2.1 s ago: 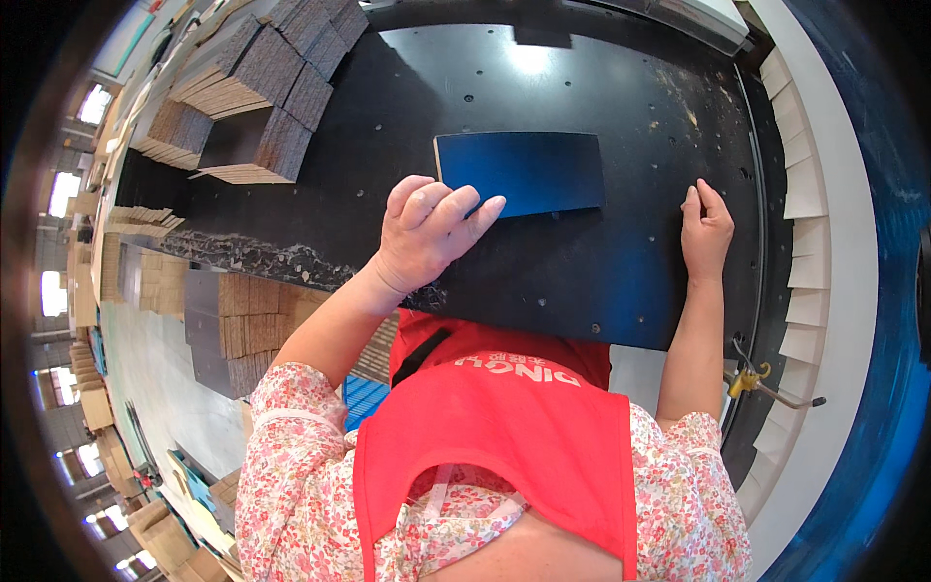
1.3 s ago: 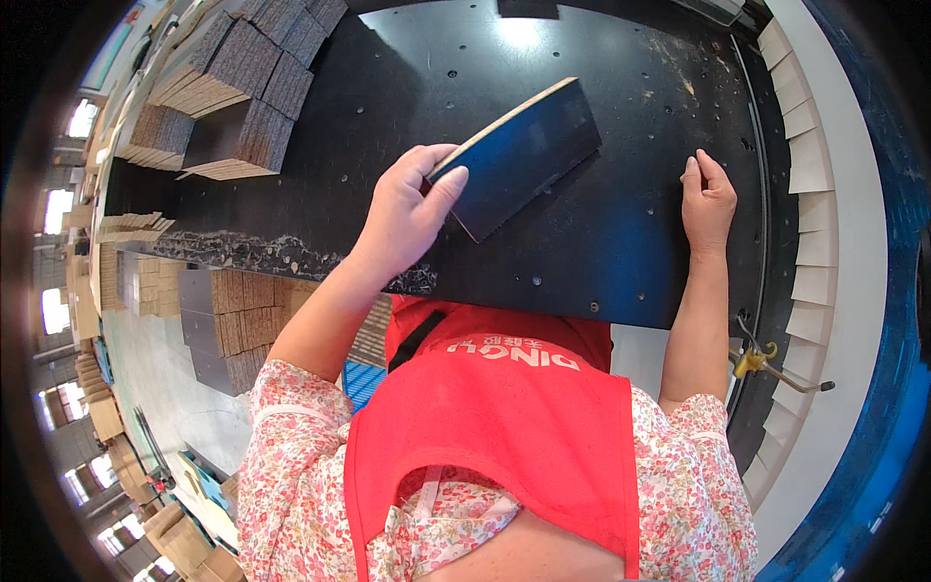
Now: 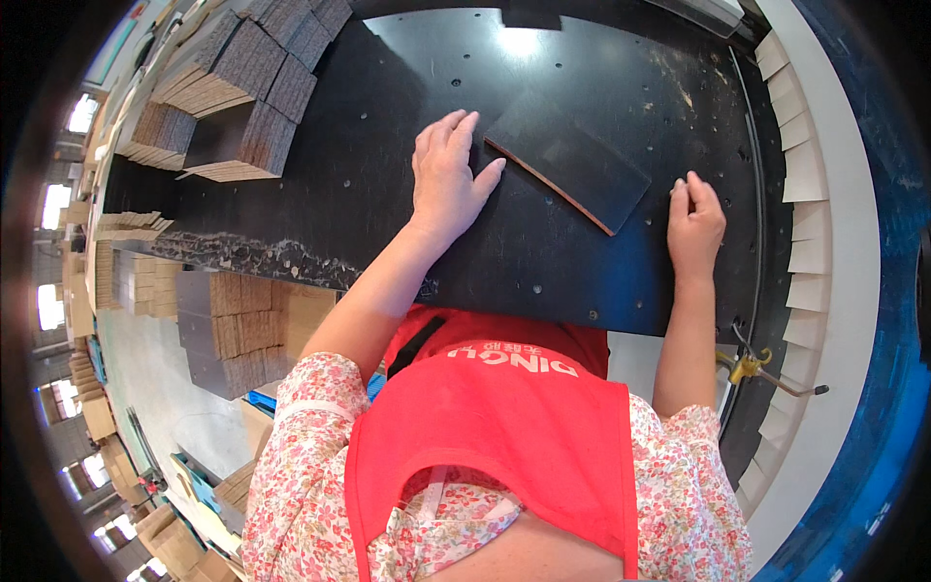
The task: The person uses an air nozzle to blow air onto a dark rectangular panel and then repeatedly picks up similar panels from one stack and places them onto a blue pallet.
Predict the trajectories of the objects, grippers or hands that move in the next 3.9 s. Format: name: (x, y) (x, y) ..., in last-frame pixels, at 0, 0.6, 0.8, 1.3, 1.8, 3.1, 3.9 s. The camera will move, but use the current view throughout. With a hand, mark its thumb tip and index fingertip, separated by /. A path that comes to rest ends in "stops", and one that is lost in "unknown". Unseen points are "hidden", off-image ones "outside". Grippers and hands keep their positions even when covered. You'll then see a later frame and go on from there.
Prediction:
plain dark rectangular panel: (567, 163) (575, 157) (575, 158) (580, 154) (586, 159) (588, 151) (587, 151)
left hand: (496, 161)/(483, 122) (501, 152)/(493, 139) (501, 154)/(493, 139) (510, 161)/(499, 137) (498, 162)/(501, 150) (502, 171)/(498, 133) (504, 177)/(510, 146)
right hand: (678, 183)/(683, 176) (642, 208)/(650, 194) (643, 207)/(650, 194) (592, 221)/(607, 201) (614, 188)/(612, 176) (608, 183)/(606, 171) (607, 184)/(605, 172)

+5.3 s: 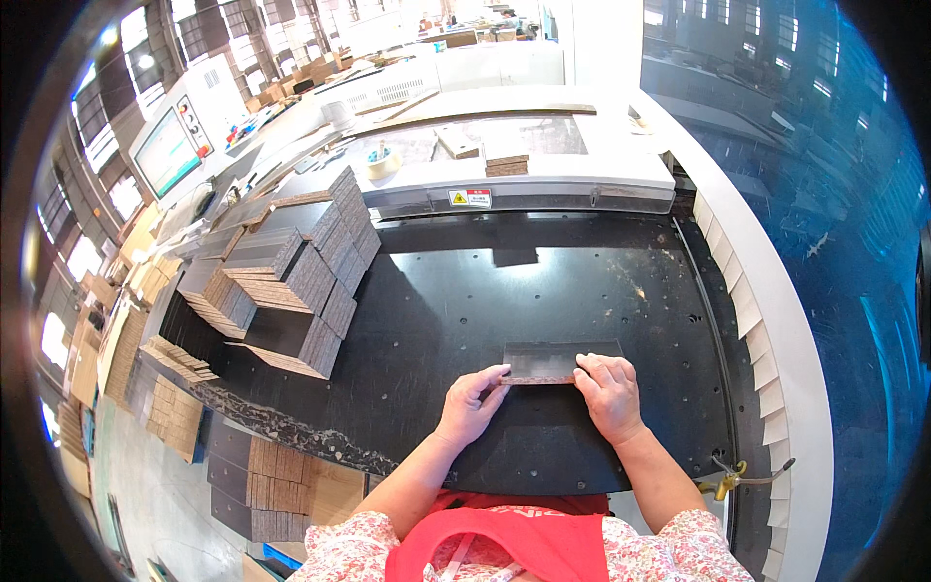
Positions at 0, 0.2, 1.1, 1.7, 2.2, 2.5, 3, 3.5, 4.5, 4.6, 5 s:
plain dark rectangular panel: (561, 362) (562, 361) (562, 363) (563, 362) (562, 362) (562, 362) (562, 362) (574, 358) (583, 343) (585, 343) (595, 348)
dark panel with two drilled holes: hidden hidden hidden hidden hidden (549, 220) (549, 220) (549, 220) (545, 230) (532, 244) (504, 291)
left hand: (505, 389)/(505, 367) (505, 390)/(505, 368) (504, 390)/(506, 368) (504, 390)/(506, 368) (504, 389)/(506, 369) (504, 390)/(506, 368) (504, 388)/(506, 368) (511, 369)/(511, 357) (523, 263)/(514, 241) (511, 275)/(507, 257) (476, 320)/(475, 305)

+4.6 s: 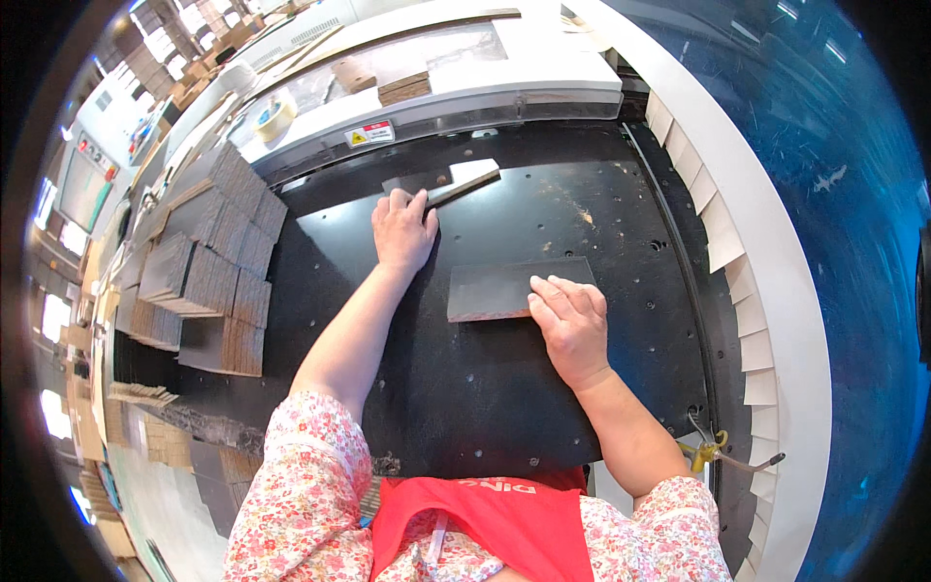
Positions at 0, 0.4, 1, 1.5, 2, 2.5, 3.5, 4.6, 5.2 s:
plain dark rectangular panel: (521, 290) (532, 299) (591, 180) (601, 142) (608, 133) (609, 128) (609, 127) (643, 129) (643, 129)
dark panel with two drilled holes: (441, 178) (409, 245) (410, 243) (411, 223) (412, 219) (412, 219) (409, 221) (489, 257) (584, 236)
left hand: (430, 214)/(422, 194) (395, 275)/(391, 259) (393, 284)/(390, 267) (388, 292)/(385, 273) (388, 293)/(385, 272) (387, 294)/(384, 274) (388, 293)/(385, 272) (458, 270)/(449, 246) (553, 264)/(518, 205)
right hand: (537, 312)/(532, 300) (554, 312)/(550, 298) (610, 195)/(607, 188) (624, 152)/(620, 151) (585, 149)/(623, 147) (576, 141)/(621, 141) (578, 140)/(622, 138) (600, 399)/(612, 380) (587, 412)/(595, 399)

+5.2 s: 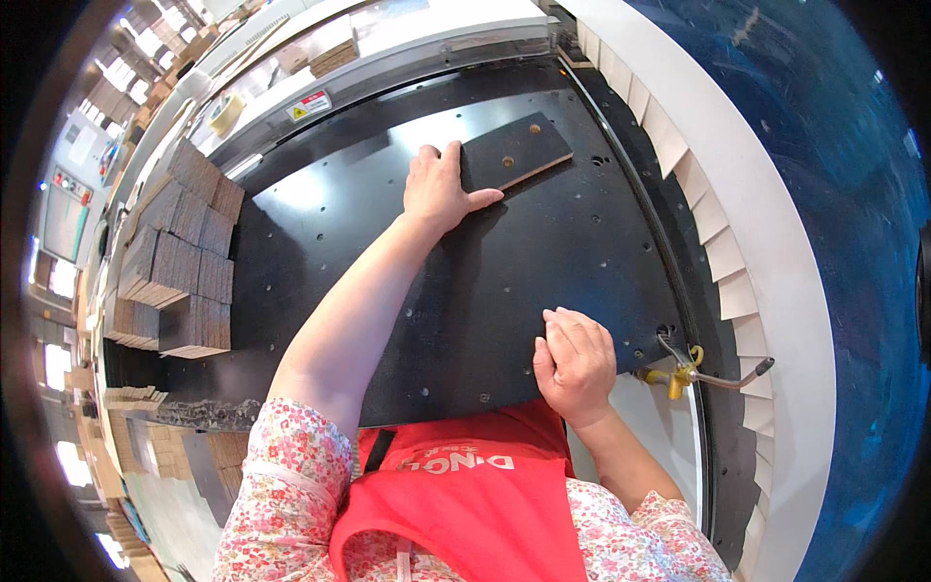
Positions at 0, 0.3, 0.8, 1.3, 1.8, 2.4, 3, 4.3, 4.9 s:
dark panel with two drilled holes: (509, 156) (536, 148) (532, 119) (454, 75) (455, 96) (433, 81) (385, 116) (236, 275) (229, 550)
left hand: (493, 196)/(452, 144) (513, 172)/(484, 132) (500, 144)/(503, 139) (466, 112)/(452, 100) (450, 126)/(439, 115) (411, 114)/(410, 98) (367, 127)/(377, 114) (218, 303)/(212, 283) (235, 565)/(235, 565)

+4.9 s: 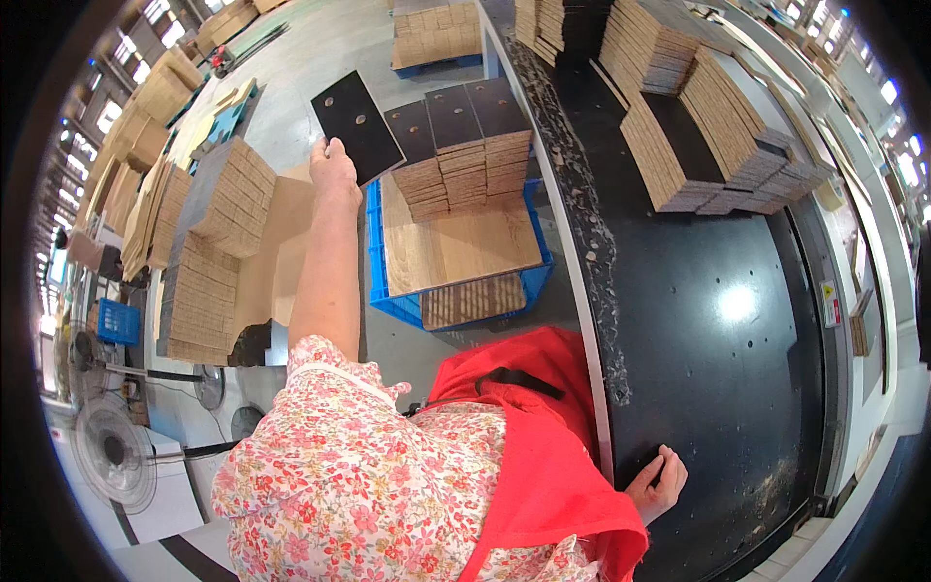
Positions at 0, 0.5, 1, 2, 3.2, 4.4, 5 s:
dark panel with two drilled holes: (358, 128) (401, 131) (411, 130) hidden hidden hidden hidden
yellow air nozzle gun: hidden hidden hidden outside (613, 579) outside outside
left hand: (338, 137)/(335, 132) (378, 125)/(375, 126) (384, 135)/(382, 132) (731, 340)/(735, 332) (738, 313)/(739, 307) (743, 290)/(742, 284) (733, 315)/(732, 313)
right hand: (662, 458)/(667, 449) (665, 455)/(669, 446) (663, 463)/(668, 453) outside (586, 580)/outside (564, 572)/outside (586, 480)/(600, 478)

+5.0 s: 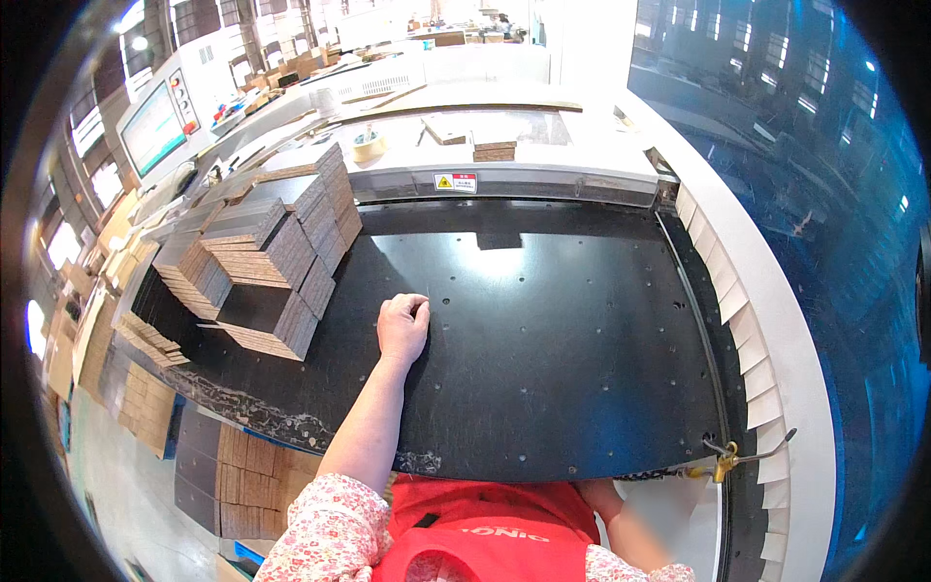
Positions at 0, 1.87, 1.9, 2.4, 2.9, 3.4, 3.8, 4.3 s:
left hand: (425, 306)/(424, 305) (566, 523)/(585, 477) (560, 548)/(587, 489) outside outside outside outside outside
right hand: (567, 470)/(572, 453) (712, 495)/(673, 510) (721, 490)/(676, 505) (724, 455)/(654, 439) (722, 480)/(665, 437) (722, 498)/(661, 445) (733, 537)/(672, 467) outside/(701, 513)

